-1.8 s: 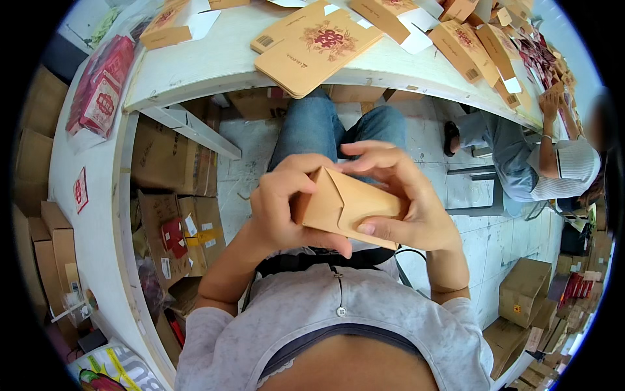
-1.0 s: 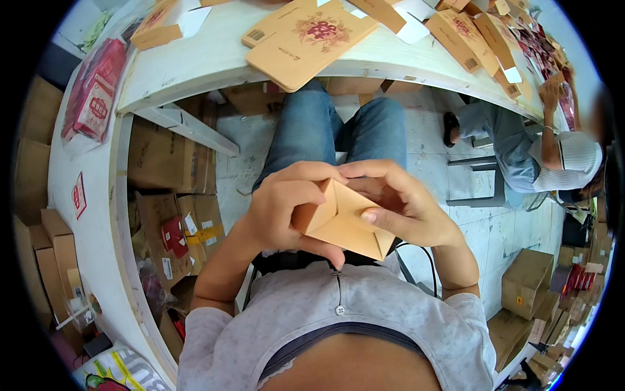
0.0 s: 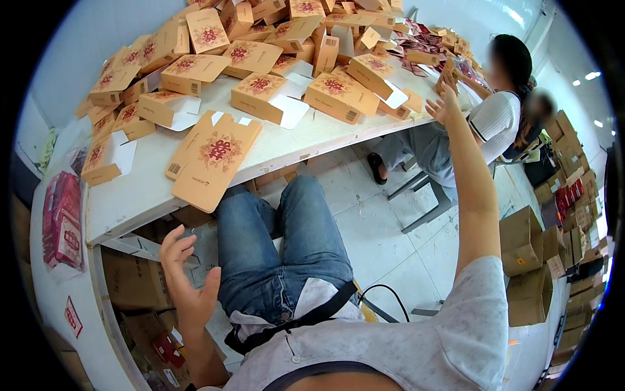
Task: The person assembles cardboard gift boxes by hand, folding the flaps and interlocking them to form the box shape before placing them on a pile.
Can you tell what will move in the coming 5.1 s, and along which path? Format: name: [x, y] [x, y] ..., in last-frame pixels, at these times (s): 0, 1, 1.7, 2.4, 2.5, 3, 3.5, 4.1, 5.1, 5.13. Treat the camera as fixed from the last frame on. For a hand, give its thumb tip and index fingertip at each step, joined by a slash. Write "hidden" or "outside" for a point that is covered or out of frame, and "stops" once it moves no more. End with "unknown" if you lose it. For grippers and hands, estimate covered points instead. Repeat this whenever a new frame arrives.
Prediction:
tan cardboard gift box with red floral print: [214, 158] [209, 158] [231, 245] [252, 250] [249, 253] [258, 251] [251, 257] [260, 273] [370, 49] [391, 41]
left hand: [216, 266]/[189, 238] [229, 267]/[216, 249] [254, 249]/[212, 210] [232, 253]/[221, 233] [230, 253]/[216, 235] [272, 274]/[233, 248] [267, 276]/[223, 249] [274, 298]/[242, 265] [225, 281]/[190, 243] [226, 280]/[192, 242]
right hand: [440, 83]/[441, 90] [224, 131]/[241, 119] [232, 195]/[244, 195] [277, 228]/[280, 210] [272, 241]/[276, 221] [266, 247]/[269, 230] [277, 267]/[278, 257] [267, 261]/[257, 249] [399, 50]/[387, 53] [407, 49]/[400, 57]

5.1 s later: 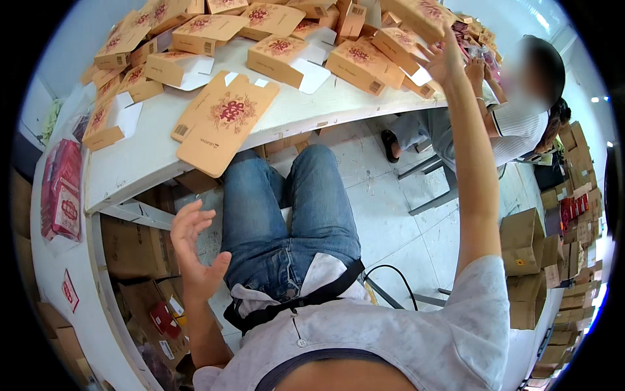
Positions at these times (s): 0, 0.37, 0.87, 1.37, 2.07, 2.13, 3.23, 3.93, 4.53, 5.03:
tan cardboard gift box with red floral print: [420, 16] [450, 49] hidden hidden hidden hidden hidden hidden hidden hidden
tan cardboard gift box with red floral print: [226, 119] [226, 119] [218, 123] [212, 126] [237, 220] [241, 219] [283, 230] [277, 241] [288, 257] [297, 262]
left hand: [230, 254]/[194, 212] [224, 246]/[195, 213] [229, 191]/[207, 167] [235, 190]/[211, 162] [261, 223]/[198, 179] [267, 226]/[206, 183] [294, 263]/[258, 224] [294, 270]/[252, 231] [296, 289]/[271, 249] [307, 292]/[288, 252]
right hand: [437, 26]/[427, 33] [454, 57]/[454, 65] [246, 84]/[258, 76] [245, 86]/[259, 77] [252, 171]/[260, 169] [250, 186]/[259, 181] [314, 226]/[308, 204] [294, 247]/[292, 223] [295, 262]/[282, 237] [305, 259]/[283, 235]

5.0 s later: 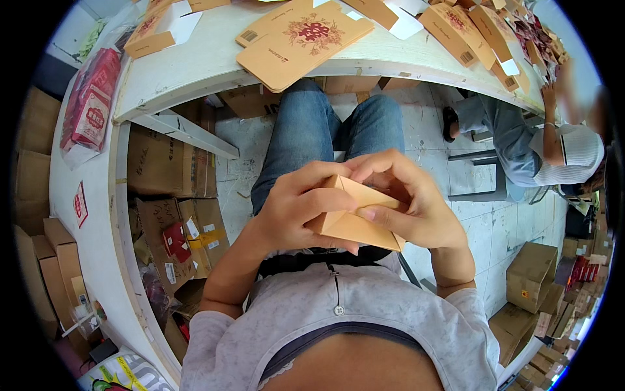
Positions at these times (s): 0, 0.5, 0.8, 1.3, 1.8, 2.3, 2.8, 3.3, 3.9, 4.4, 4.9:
tan cardboard gift box with red floral print: [356, 213] [389, 164] [551, 21] hidden hidden hidden hidden hidden hidden hidden hidden
tan cardboard gift box with red floral print: [305, 40] [305, 40] [305, 40] [305, 40] [298, 38] [303, 25] [296, 149] [320, 145] [331, 175] [330, 175] [336, 183]
left hand: [356, 252]/[354, 200] [338, 222]/[294, 128] [299, 172]/[260, 108] [287, 123]/[272, 87] [285, 95]/[284, 67] [287, 97]/[274, 61] [318, 152]/[280, 86] [304, 189]/[279, 121] [302, 172]/[297, 140] [301, 177]/[277, 134] [344, 223]/[308, 170]
right hand: [368, 213]/[354, 178] [424, 175]/[425, 114] [565, 46]/[552, 55] [499, 35]/[496, 35] [332, 21]/[351, 21] outside [319, 86]/[326, 81] [375, 146]/[377, 95] [364, 175]/[390, 133] [373, 172]/[397, 146] [353, 189]/[357, 170]

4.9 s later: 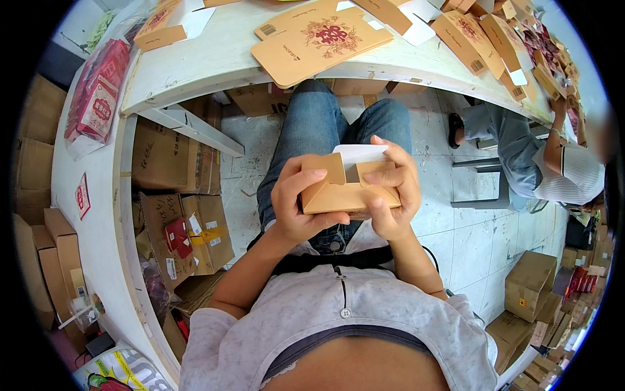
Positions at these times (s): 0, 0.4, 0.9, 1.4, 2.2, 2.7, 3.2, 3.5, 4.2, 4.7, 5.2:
tan cardboard gift box with red floral print: [349, 186] [344, 190] [354, 197] [363, 200] [575, 65] hidden hidden hidden hidden hidden hidden
tan cardboard gift box with red floral print: [321, 40] [321, 40] [321, 40] [321, 40] [321, 40] [322, 40] [317, 40] [327, 21] [352, 146] [358, 187] [356, 199]
left hand: [354, 226]/[321, 172] [355, 226]/[322, 176] [354, 235]/[328, 181] [353, 238]/[336, 181] [304, 164]/[277, 113] [299, 75]/[281, 49] [304, 75]/[276, 45] [309, 66]/[244, 11] [356, 166]/[325, 106] [321, 199]/[320, 152] [338, 218]/[319, 171]
right hand: [365, 193]/[369, 174] [367, 193]/[369, 185] [359, 210]/[355, 174] [367, 202]/[352, 167] [574, 78]/[563, 84] [488, 44]/[483, 44] [359, 27]/[377, 27] [396, 4]/[400, 10] [388, 123]/[431, 73] [404, 206]/[399, 151] [382, 214]/[387, 186]

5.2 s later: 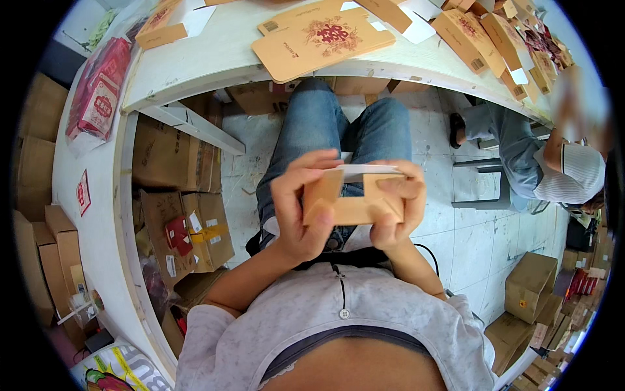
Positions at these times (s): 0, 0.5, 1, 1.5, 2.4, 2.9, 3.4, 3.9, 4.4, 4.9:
tan cardboard gift box with red floral print: [353, 196] [354, 200] [357, 220] [358, 202] hidden hidden hidden hidden hidden hidden
tan cardboard gift box with red floral print: [323, 38] [323, 38] [323, 38] [323, 38] [323, 38] [317, 35] [322, 5] [325, 168] [319, 171] [338, 186]
left hand: [335, 215]/[316, 168] [356, 249]/[316, 179] [355, 265]/[338, 205] [353, 254]/[329, 150] [304, 151]/[296, 111] [289, 149]/[280, 121] [232, 113]/[204, 77] [337, 177]/[297, 114] [271, 171]/[289, 128] [307, 169]/[307, 146]
right hand: [379, 212]/[384, 184] [383, 232]/[397, 201] [359, 218]/[360, 186] [391, 237]/[395, 165] [509, 51]/[506, 51] [354, 33]/[375, 29] [398, 3]/[402, 9] [344, 145]/[354, 139] [348, 188]/[405, 122] [381, 178]/[406, 127]

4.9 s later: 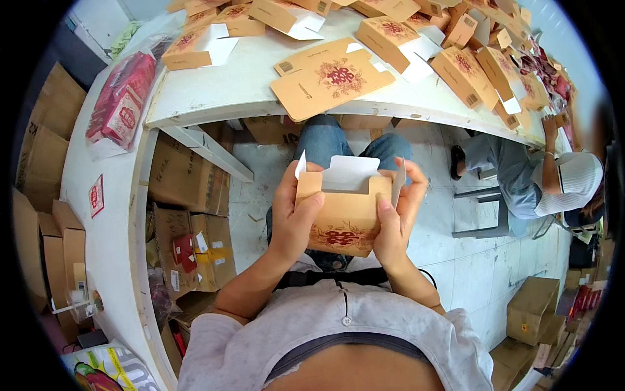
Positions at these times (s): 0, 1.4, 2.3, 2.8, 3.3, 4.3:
tan cardboard gift box with red floral print: [346, 207] [363, 227] [542, 82] hidden hidden hidden
tan cardboard gift box with red floral print: [332, 78] [332, 78] [332, 78] [332, 78] [329, 77] [374, 135]
left hand: [318, 195]/[319, 175] [362, 269]/[337, 207] [329, 200]/[287, 130] [308, 148]/[298, 116] [317, 111]/[283, 77] [371, 156]/[345, 102]
right hand: [381, 204]/[403, 160] [365, 235]/[359, 204] [569, 98]/[552, 102] [517, 94]/[516, 93] [364, 75]/[378, 68] [408, 97]/[440, 76]

